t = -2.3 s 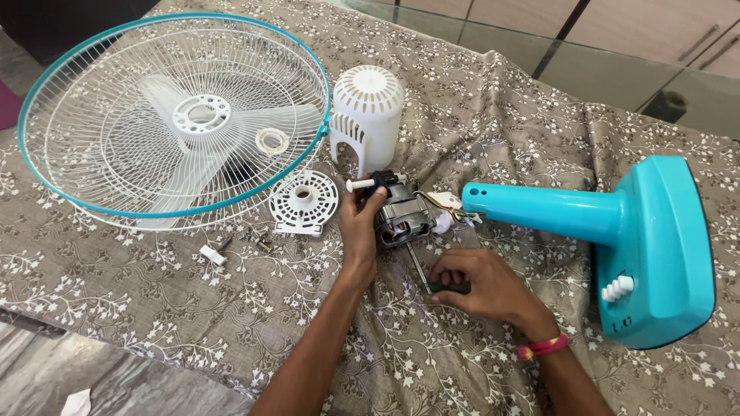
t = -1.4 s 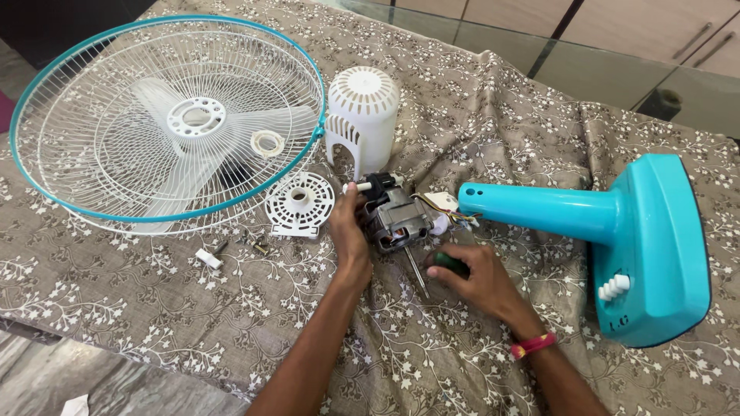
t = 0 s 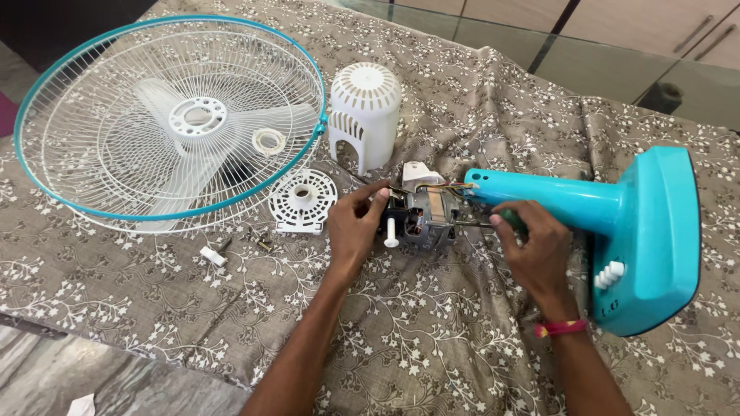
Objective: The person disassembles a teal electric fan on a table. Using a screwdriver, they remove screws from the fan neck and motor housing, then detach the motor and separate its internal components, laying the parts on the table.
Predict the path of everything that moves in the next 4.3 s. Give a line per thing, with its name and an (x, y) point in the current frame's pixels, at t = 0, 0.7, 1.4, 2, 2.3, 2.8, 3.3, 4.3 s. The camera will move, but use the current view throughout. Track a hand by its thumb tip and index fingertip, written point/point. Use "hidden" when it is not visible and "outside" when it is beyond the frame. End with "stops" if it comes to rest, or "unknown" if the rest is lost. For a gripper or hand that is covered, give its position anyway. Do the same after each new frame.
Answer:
green-handled screwdriver: (506, 221) (473, 307) (448, 291) (459, 302) stops
grey metal fan motor: (427, 217) (439, 220) (444, 225) (454, 222) stops
white oscillation pin with black gearbox cover: (392, 230) (409, 239) (429, 248) (453, 254) (447, 257) (450, 255) stops
left hand: (383, 193)/(382, 184) (392, 226)/(387, 193) (403, 234)/(389, 223) (425, 245)/(420, 213) (419, 246)/(425, 215) (424, 256)/(424, 219) stops
right hand: (494, 217)/(499, 212) (468, 303)/(472, 306) (443, 287)/(444, 287) (458, 299)/(455, 303) (468, 299)/(468, 298) (466, 300)/(465, 300) (466, 300)/(465, 298) (463, 299)/(462, 289)

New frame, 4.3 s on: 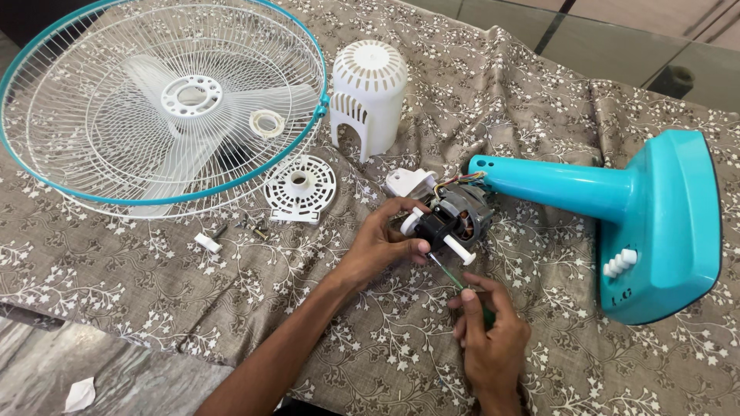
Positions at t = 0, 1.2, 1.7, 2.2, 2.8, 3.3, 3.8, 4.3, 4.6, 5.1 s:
green-handled screwdriver: (467, 294) (482, 276) (465, 287) (463, 283) (463, 279) (464, 273) stops
white oscillation pin with black gearbox cover: (457, 247) (460, 243) (449, 229) stops
left hand: (427, 245)/(424, 208) (429, 246)/(430, 203) (413, 233)/(403, 206) (417, 230)/(415, 225) (416, 234)/(415, 228) (422, 243)/(417, 233) stops
right hand: (466, 291)/(465, 281) (475, 296)/(475, 287) (472, 293)/(464, 282) (461, 288)/(465, 274) (460, 285)/(465, 272) (465, 273)/(473, 266) (460, 274)/(473, 267) (462, 273)/(471, 274) (453, 277)/(459, 273) (458, 272)/(468, 271)

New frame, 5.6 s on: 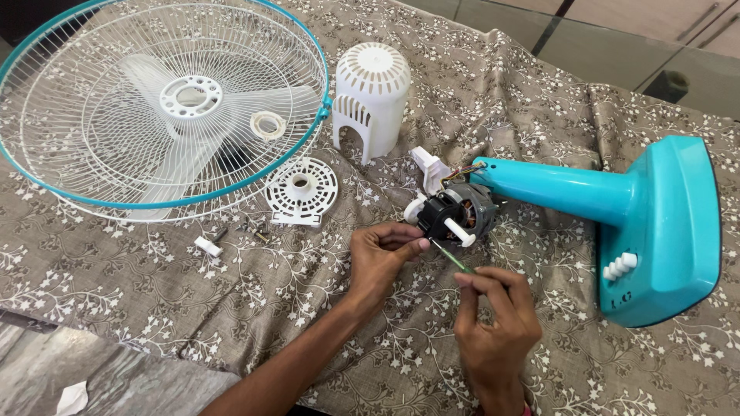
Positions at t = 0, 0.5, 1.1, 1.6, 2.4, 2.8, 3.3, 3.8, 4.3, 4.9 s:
right hand: (460, 280)/(464, 274) (461, 280)/(469, 276) (459, 275)/(467, 270) (458, 274)/(472, 262) (455, 276)/(463, 273) (453, 273)/(453, 260) (457, 278)/(456, 251) (461, 270)/(464, 271) (458, 274)/(458, 267) (459, 277)/(476, 277)

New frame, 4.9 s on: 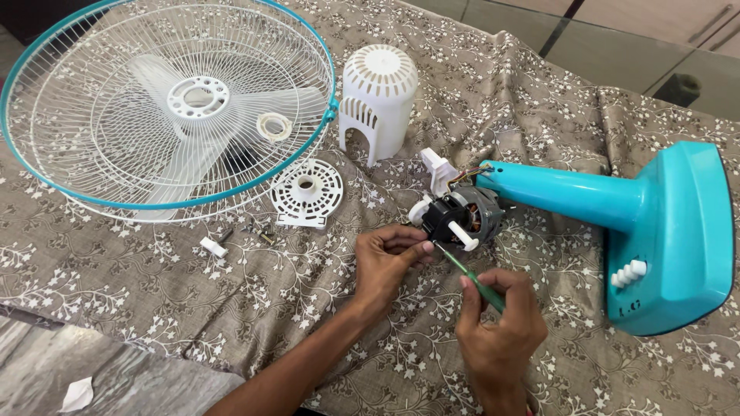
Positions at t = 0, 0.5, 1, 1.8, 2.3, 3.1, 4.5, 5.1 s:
green-handled screwdriver: (473, 280) (471, 277) (468, 278) (462, 276) (460, 275) (466, 270) (441, 281) (439, 282)
grey metal fan motor: (472, 213) (473, 214) (471, 212) (470, 213) (471, 213) (472, 212) (459, 221) (458, 220)
white oscillation pin with black gearbox cover: (460, 233) (459, 234) (460, 233) (460, 234) (463, 234) (465, 235) (428, 250) (429, 252)
small metal screw: hidden hidden hidden hidden hidden (433, 246) hidden (415, 280)
left hand: (428, 245)/(425, 235) (427, 243)/(426, 233) (428, 245)/(426, 234) (429, 248)/(426, 237) (428, 248)/(427, 237) (431, 248)/(430, 240) (398, 225)/(402, 241) (413, 283)/(416, 275)
right hand: (466, 280)/(483, 280) (470, 276)/(474, 273) (454, 281)/(477, 266) (459, 274)/(464, 267) (454, 275)/(455, 258) (436, 253)/(449, 243) (418, 280)/(421, 276) (423, 277)/(421, 283)

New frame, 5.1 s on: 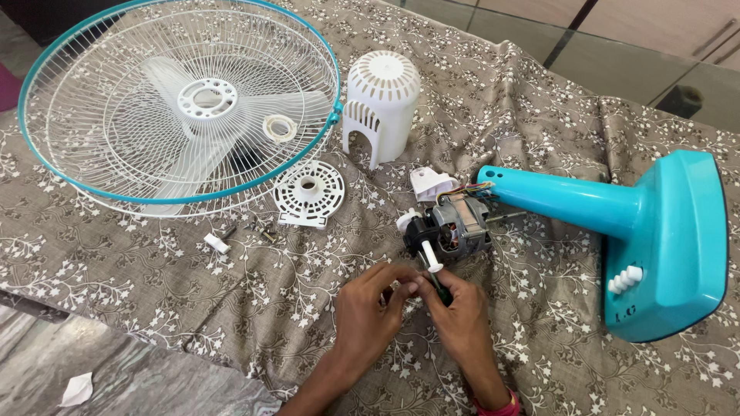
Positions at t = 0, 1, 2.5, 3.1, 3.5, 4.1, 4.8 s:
green-handled screwdriver: (438, 285) (436, 289) (465, 282) (465, 277) (467, 276) (469, 278) (471, 288)
small metal screw: (414, 282) hidden (255, 226) stops
left hand: (412, 285)/(414, 278) (281, 233)/(275, 237) (420, 234)/(413, 205) (417, 233)/(415, 210) (420, 232)/(416, 209) (420, 234)/(419, 212) (416, 227)/(419, 213)
right hand: (422, 280)/(420, 286) (419, 288)/(417, 284) (427, 275)/(437, 260) (431, 270)/(443, 268) (431, 270)/(443, 270) (434, 274)/(445, 278) (432, 289)/(443, 286)

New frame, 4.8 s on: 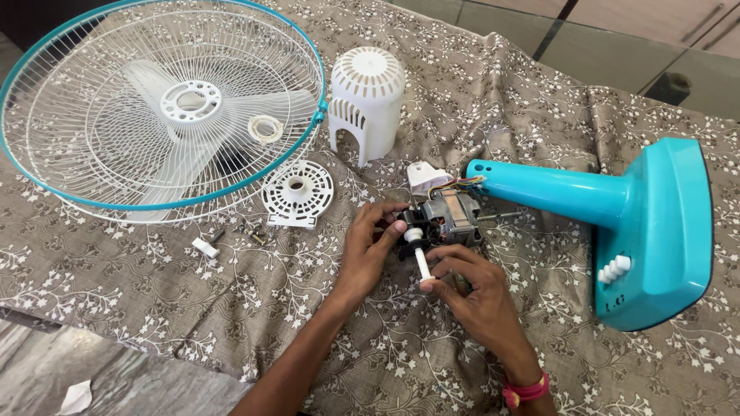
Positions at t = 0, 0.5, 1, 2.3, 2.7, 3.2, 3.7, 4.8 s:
green-handled screwdriver: (459, 282) (487, 280) (493, 282) (489, 268) (503, 268) (515, 266) (502, 269) (492, 273)
white oscillation pin with black gearbox cover: (421, 262) (444, 257) (462, 259) (452, 260) (458, 255) (466, 255) (453, 262) (447, 263)
small white plastic gear: (413, 235) (425, 243) (441, 259) (431, 265) (425, 260) (410, 243) (305, 237) (283, 242)
left hand: (404, 222)/(406, 208) (402, 221)/(402, 204) (442, 270)/(441, 244) (434, 270)/(424, 264) (432, 263)/(421, 259) (416, 245)/(417, 230) (308, 244)/(294, 234) (419, 267)/(410, 236)
right hand: (420, 284)/(432, 281) (465, 271)/(459, 279) (494, 253)/(484, 274) (473, 245)/(473, 263) (487, 240)/(480, 242) (501, 240)/(492, 241) (486, 244)/(476, 245) (473, 249)/(466, 253)

